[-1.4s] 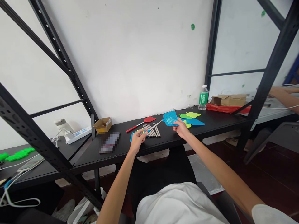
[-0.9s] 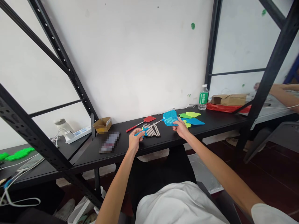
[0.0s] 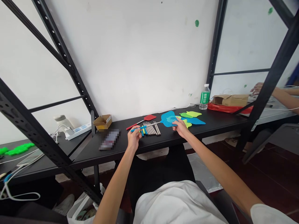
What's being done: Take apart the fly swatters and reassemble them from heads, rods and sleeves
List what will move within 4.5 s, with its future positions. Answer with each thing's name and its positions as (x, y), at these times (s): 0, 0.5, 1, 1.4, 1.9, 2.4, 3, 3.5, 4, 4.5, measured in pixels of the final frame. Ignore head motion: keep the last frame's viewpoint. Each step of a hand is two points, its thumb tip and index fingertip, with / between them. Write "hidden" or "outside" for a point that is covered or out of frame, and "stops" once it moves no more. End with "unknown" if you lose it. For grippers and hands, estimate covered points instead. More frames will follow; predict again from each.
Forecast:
left hand: (140, 128)/(139, 128) (140, 127)/(139, 129) (140, 126)/(139, 129) (140, 126)/(139, 128) (140, 126)/(139, 128) (137, 125)/(138, 127) stops
right hand: (171, 123)/(174, 122) (172, 122)/(173, 120) (173, 122)/(176, 121) (173, 122)/(175, 121) (171, 121)/(172, 120) (176, 120)/(173, 114) (174, 119)/(173, 115) (175, 118)/(173, 115) (174, 121)/(173, 117) (172, 120)/(174, 121)

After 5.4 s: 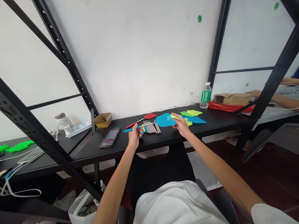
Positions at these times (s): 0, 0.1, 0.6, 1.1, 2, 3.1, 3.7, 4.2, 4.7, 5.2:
right hand: (173, 119)/(171, 114) (173, 119)/(171, 115) (172, 120)/(171, 118) (171, 120)/(170, 119) (173, 120)/(172, 112) (172, 123)/(169, 119) (170, 121)/(171, 122) (169, 122)/(170, 123) (169, 122)/(169, 122) (172, 119)/(170, 114)

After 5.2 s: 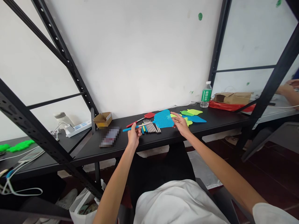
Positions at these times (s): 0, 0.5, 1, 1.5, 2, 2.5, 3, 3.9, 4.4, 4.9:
right hand: (172, 119)/(170, 113) (172, 119)/(171, 113) (172, 119)/(170, 117) (172, 120)/(170, 118) (171, 121)/(170, 119) (170, 121)/(170, 120) (172, 119)/(170, 115) (172, 120)/(170, 118) (171, 120)/(171, 120) (171, 120)/(171, 122)

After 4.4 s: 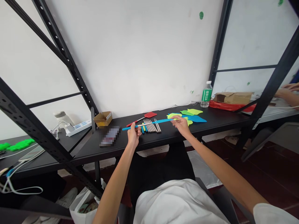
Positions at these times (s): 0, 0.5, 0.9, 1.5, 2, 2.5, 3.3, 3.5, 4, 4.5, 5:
blue fly swatter: (151, 123) (151, 123) (152, 124) (151, 123) (151, 124) (152, 123) (159, 120) (159, 119) (152, 117) (139, 120) (132, 120)
left hand: (135, 122)/(140, 128) (136, 122)/(139, 128) (137, 122)/(141, 128) (136, 122)/(140, 128) (136, 122)/(140, 128) (137, 122)/(140, 128) (141, 123)/(143, 124) (143, 125)/(143, 123) (140, 124)/(141, 122) (138, 123)/(138, 120) (126, 126)/(127, 123)
right hand: (171, 120)/(171, 120) (171, 120)/(171, 122) (170, 119)/(170, 121) (172, 119)/(170, 113) (172, 120)/(170, 118) (171, 121)/(173, 127) (178, 113)/(181, 119) (179, 112)/(181, 116) (175, 116)/(174, 115) stops

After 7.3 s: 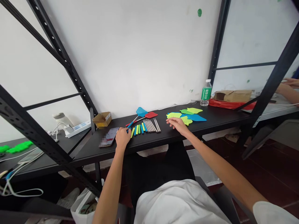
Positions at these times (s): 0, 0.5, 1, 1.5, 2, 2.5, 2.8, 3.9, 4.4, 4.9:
silver metal rod: (157, 124) (157, 125) (158, 126) (160, 125) (166, 114) (170, 110) (171, 110) (173, 111) (174, 116) (168, 122)
left hand: (129, 130)/(128, 129) (130, 129)/(129, 127) (133, 131)/(132, 127) (131, 131)/(132, 127) (131, 131)/(132, 127) (129, 128)/(127, 123) (130, 124)/(128, 119) (155, 130)/(153, 132) (155, 131)/(153, 134) (155, 132)/(154, 135)
right hand: (168, 121)/(166, 121) (162, 133)/(157, 131) (163, 131)/(161, 131) (165, 128)/(167, 130) (171, 116)/(170, 122) (170, 117)/(171, 120) (171, 117)/(171, 119) (170, 118)/(171, 117) (168, 118)/(167, 121) (164, 121)/(162, 125)

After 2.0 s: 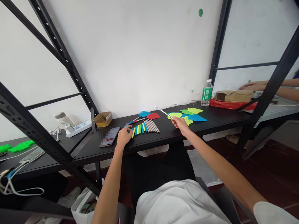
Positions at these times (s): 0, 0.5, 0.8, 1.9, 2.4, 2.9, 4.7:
silver metal rod: (167, 114) (170, 110) (171, 110) (174, 111) (175, 116) (169, 122) (162, 118)
left hand: (131, 131)/(132, 127) (129, 128)/(128, 123) (131, 124)/(128, 119) (155, 130)/(154, 132) (156, 131)/(154, 134) (156, 132)/(154, 135) unknown
right hand: (172, 116)/(171, 122) (171, 117)/(172, 120) (171, 117)/(171, 119) (171, 118)/(172, 117) (168, 118)/(168, 121) (164, 121)/(163, 125) (174, 114)/(168, 119)

